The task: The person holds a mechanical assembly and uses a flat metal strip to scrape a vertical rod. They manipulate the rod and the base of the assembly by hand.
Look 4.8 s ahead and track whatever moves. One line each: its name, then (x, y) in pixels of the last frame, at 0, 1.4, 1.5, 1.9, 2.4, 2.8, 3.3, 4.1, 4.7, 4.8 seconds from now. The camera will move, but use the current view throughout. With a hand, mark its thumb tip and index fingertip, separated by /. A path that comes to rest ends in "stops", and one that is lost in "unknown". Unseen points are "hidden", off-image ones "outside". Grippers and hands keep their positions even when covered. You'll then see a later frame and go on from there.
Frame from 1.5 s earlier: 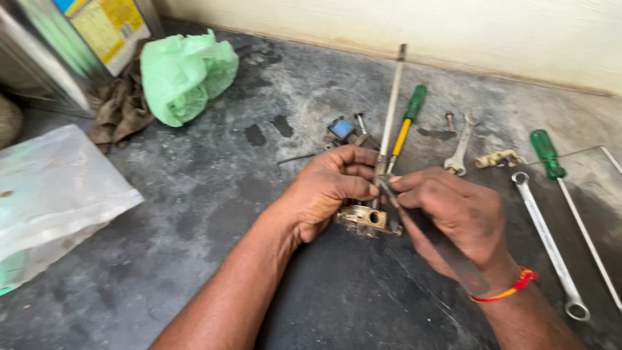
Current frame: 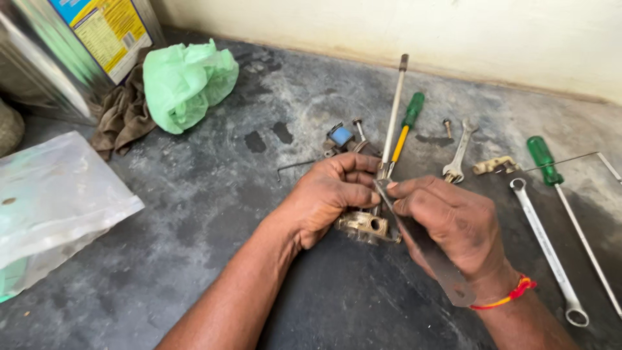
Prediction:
metal assembly with long rod: (383, 177) (377, 180) (380, 176) (379, 179) (375, 177) (373, 176) (373, 179) (372, 178) stops
flat metal strip (hacksaw blade): (425, 243) (432, 240) (432, 235) (440, 222) (409, 234) (445, 225) (416, 243) (413, 251) (416, 240) (412, 251)
left hand: (372, 192)/(381, 164) (369, 195)/(383, 168) (366, 193)/(381, 166) (372, 168)/(382, 179) (382, 177)/(374, 173) (362, 181)/(382, 167) (360, 185)/(376, 169) (357, 176)/(376, 166) (364, 158)/(375, 177) (365, 155)/(377, 172)
right hand: (397, 203)/(405, 200) (408, 212)/(412, 212) (405, 207)/(408, 202) (405, 195)/(419, 199) (384, 204)/(396, 205) (408, 187)/(422, 195) (396, 212)/(397, 213) (381, 201)/(393, 203) (388, 204)/(400, 210) (385, 207)/(393, 214)

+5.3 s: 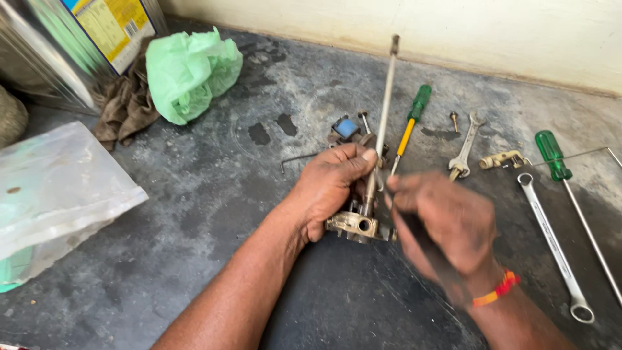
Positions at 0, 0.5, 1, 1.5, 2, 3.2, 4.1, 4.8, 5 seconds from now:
flat metal strip (hacksaw blade): (427, 243) (424, 236) (427, 234) (423, 241) (419, 244) (443, 225) (438, 231) (444, 222) (443, 229)
right hand: (388, 191)/(402, 204) (394, 202)/(402, 204) (405, 210)/(410, 210) (401, 204)/(404, 207) (396, 205)/(400, 207) (404, 186)/(416, 187) (395, 191)/(403, 189) (399, 189)/(401, 181) (391, 189)/(399, 186)

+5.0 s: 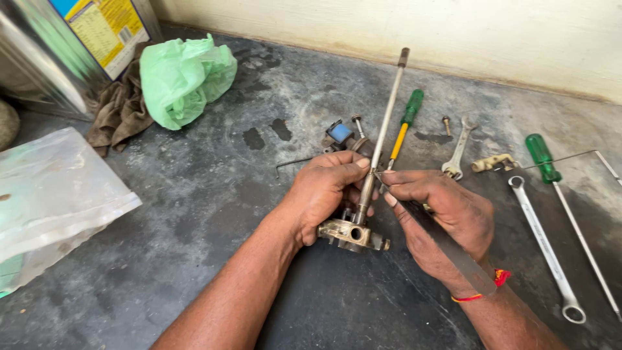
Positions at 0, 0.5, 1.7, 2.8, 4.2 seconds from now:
flat metal strip (hacksaw blade): (435, 233) (441, 229) (435, 223) (470, 155) (456, 156)
right hand: (384, 193)/(392, 191) (391, 188)/(397, 186) (387, 193)/(394, 186) (417, 166)/(418, 161) (404, 167)/(411, 161)

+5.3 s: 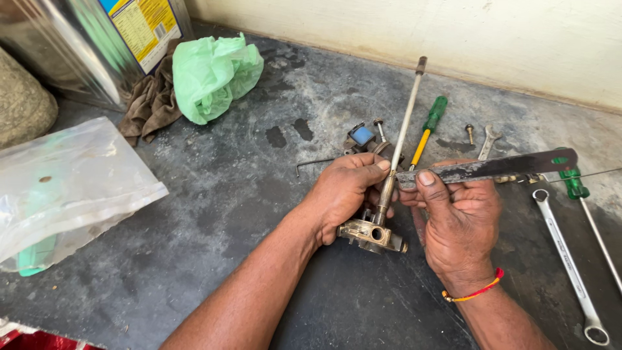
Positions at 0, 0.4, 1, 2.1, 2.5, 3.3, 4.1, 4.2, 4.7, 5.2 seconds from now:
metal assembly with long rod: (388, 189) (395, 191) (397, 190) (400, 190) (401, 191) (400, 193) (399, 192) (396, 191) (396, 193) (400, 195)
flat metal strip (hacksaw blade): (486, 169) (484, 169) (484, 175) (491, 174) (495, 172) (496, 178) (498, 190) (490, 193) (490, 191) (491, 184)
left hand: (386, 162)/(395, 177) (391, 165)/(403, 175) (391, 165)/(409, 172) (395, 168)/(408, 176) (397, 169)/(410, 178) (395, 167)/(407, 173) (393, 169)/(404, 180) (390, 167)/(403, 179) (393, 168)/(402, 181) (397, 169)/(406, 180)

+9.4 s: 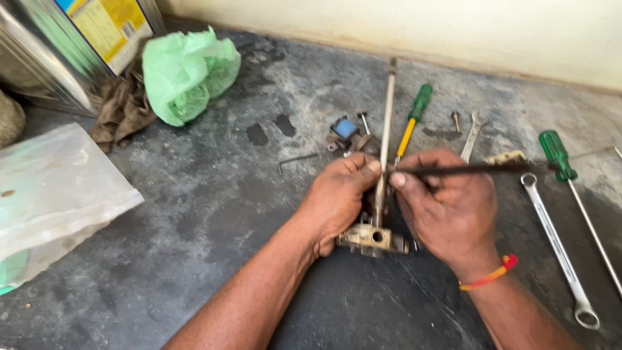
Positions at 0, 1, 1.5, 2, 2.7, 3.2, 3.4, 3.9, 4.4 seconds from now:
flat metal strip (hacksaw blade): (467, 169) (497, 156) (482, 165) (474, 171) (474, 173) (473, 172) (471, 169) stops
left hand: (378, 164)/(386, 178) (378, 182)/(399, 173) (377, 181)/(395, 170) stops
right hand: (393, 174)/(401, 167) (433, 162)/(426, 156) (419, 172)/(420, 163) (413, 173)/(418, 162) (410, 174)/(417, 165) (412, 173)/(414, 165) stops

